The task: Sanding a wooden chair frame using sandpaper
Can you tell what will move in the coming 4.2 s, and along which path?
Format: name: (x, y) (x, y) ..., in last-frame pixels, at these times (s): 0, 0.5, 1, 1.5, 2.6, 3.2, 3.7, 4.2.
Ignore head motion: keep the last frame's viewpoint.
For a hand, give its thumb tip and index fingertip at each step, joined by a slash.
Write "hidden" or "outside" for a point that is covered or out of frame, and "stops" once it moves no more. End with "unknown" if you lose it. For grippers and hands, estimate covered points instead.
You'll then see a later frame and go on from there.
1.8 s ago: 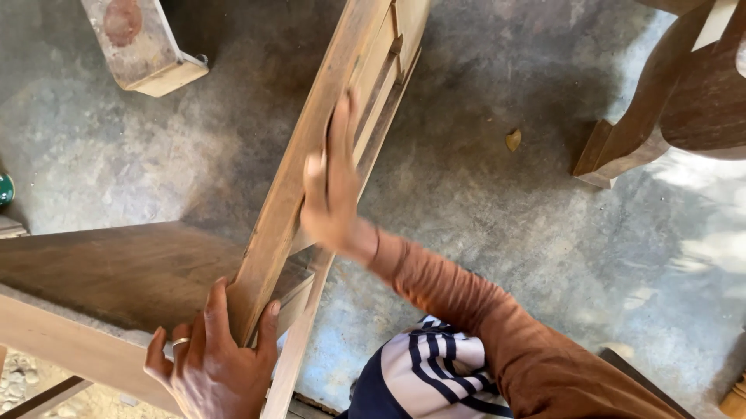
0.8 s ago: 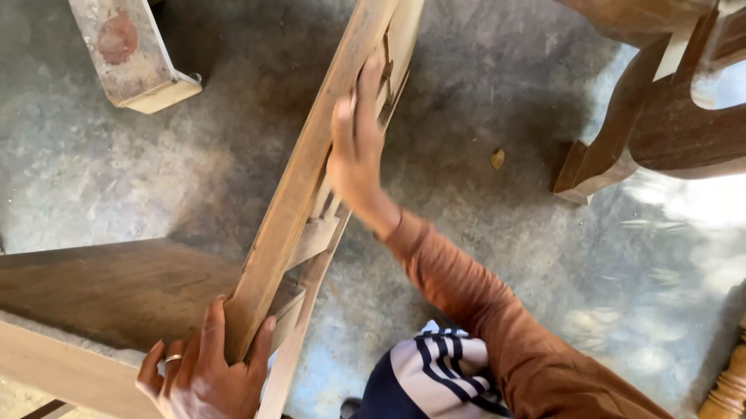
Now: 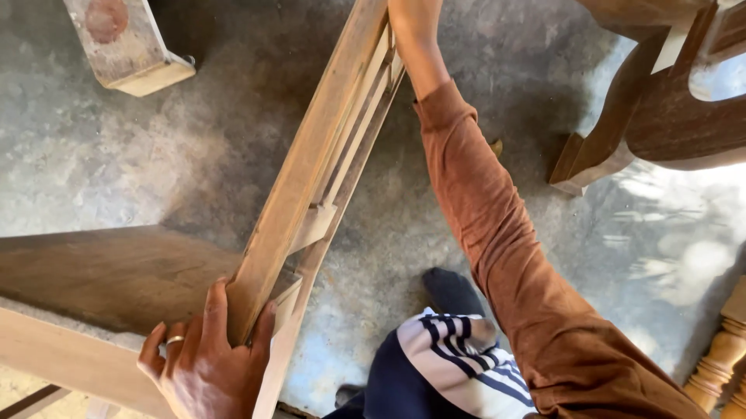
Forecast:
folded reddish-brown sandpaper: (380, 63) (391, 49) (337, 146) (289, 244) (266, 263) (218, 389) (193, 358) (168, 327)
left hand: (267, 303)/(218, 285) (272, 312)/(225, 291) (266, 296)/(217, 280) (254, 324)/(211, 288) (229, 412)/(191, 412) (219, 409)/(195, 418) (223, 404)/(197, 412) (230, 399)/(194, 414)
right hand: (381, 16)/outside (381, 45)/outside (323, 160)/(347, 100) (270, 276)/(301, 215) (249, 280)/(278, 224) (199, 413)/(234, 340) outside (215, 346)/(149, 340)

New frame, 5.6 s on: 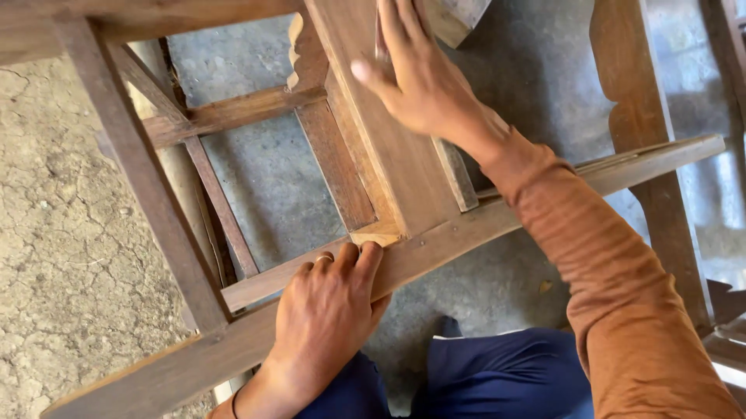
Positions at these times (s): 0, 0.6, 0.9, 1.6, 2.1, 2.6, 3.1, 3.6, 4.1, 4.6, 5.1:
folded reddish-brown sandpaper: (382, 35) (453, 126) (517, 213) (448, 170) (388, 43) hidden hidden hidden hidden hidden hidden
left hand: (381, 284)/(362, 254) (375, 252)/(348, 205) (462, 243)/(460, 249) (374, 282)/(342, 246) (385, 293)/(334, 236) (375, 298)/(330, 237) (385, 320)/(341, 241) (391, 341)/(352, 256) (395, 335)/(352, 249) (393, 330)/(350, 255) (388, 326)/(348, 250)
right hand: (357, 64)/outside (456, 138)/(456, 114) (516, 242)/(555, 167) (428, 202)/(438, 145) (369, 63)/(378, 3) (343, 10)/outside (337, 10)/outside (350, 45)/outside (362, 52)/outside (328, 7)/outside outside

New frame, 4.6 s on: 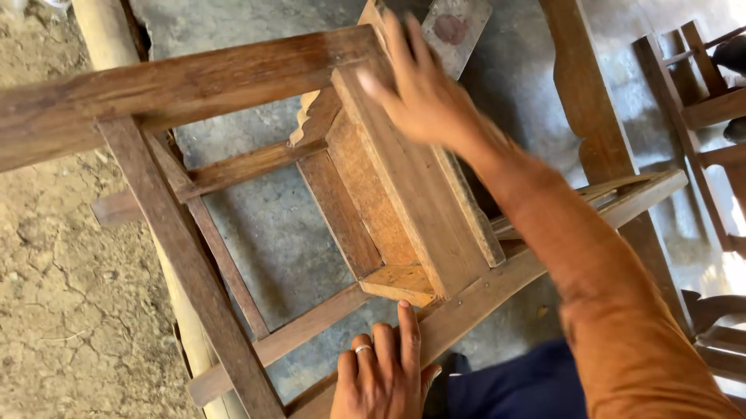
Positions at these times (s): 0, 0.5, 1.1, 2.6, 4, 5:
left hand: (430, 356)/(398, 299) (427, 353)/(396, 295) (427, 344)/(394, 286) (433, 339)/(394, 283) (418, 325)/(381, 273) (407, 339)/(378, 311)
right hand: (373, 79)/(394, 35) (369, 61)/(390, 23) unknown

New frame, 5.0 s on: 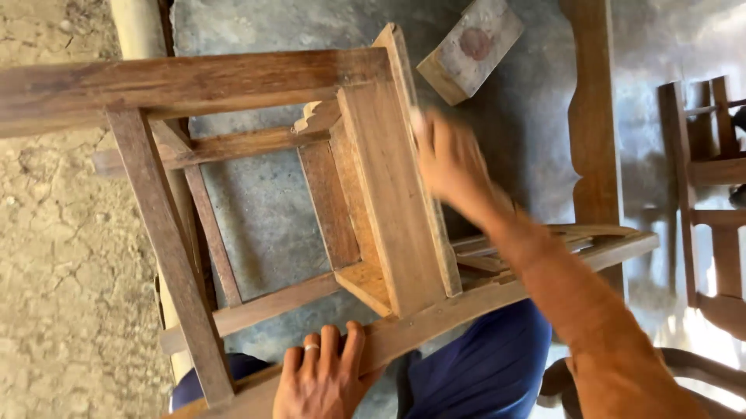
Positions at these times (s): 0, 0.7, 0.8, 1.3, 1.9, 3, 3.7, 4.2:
folded reddish-brown sandpaper: hidden hidden hidden hidden (408, 199) (414, 226) (418, 211) (422, 266)
left hand: (366, 354)/(345, 322) (377, 349)/(342, 334) (377, 351)/(344, 335) (370, 350)/(335, 333) (355, 339)/(323, 319) (351, 320)/(309, 313) (352, 317)/(311, 311) (357, 320)/(317, 311)
right hand: (424, 129)/(428, 112) (417, 152)/(421, 134) (419, 118)/(422, 113) (414, 50)/(420, 79) (418, 182)/(419, 177) (421, 224)/(423, 231) (424, 207)/(421, 211) (429, 239)/(431, 244)

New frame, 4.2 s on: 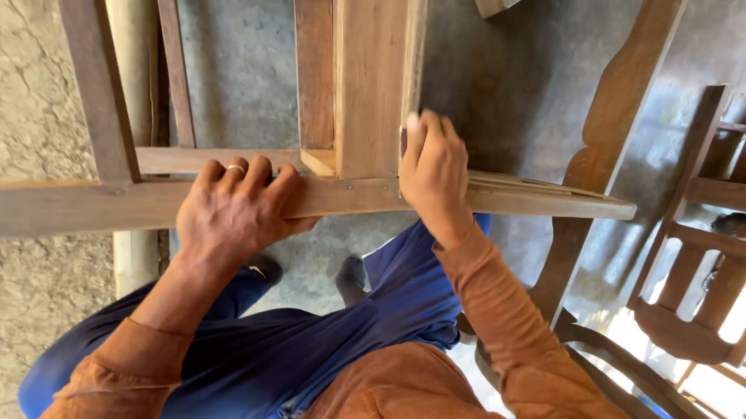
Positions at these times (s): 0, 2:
left hand: (320, 196)/(272, 172) (326, 219)/(282, 193)
right hand: (418, 106)/(419, 116) outside

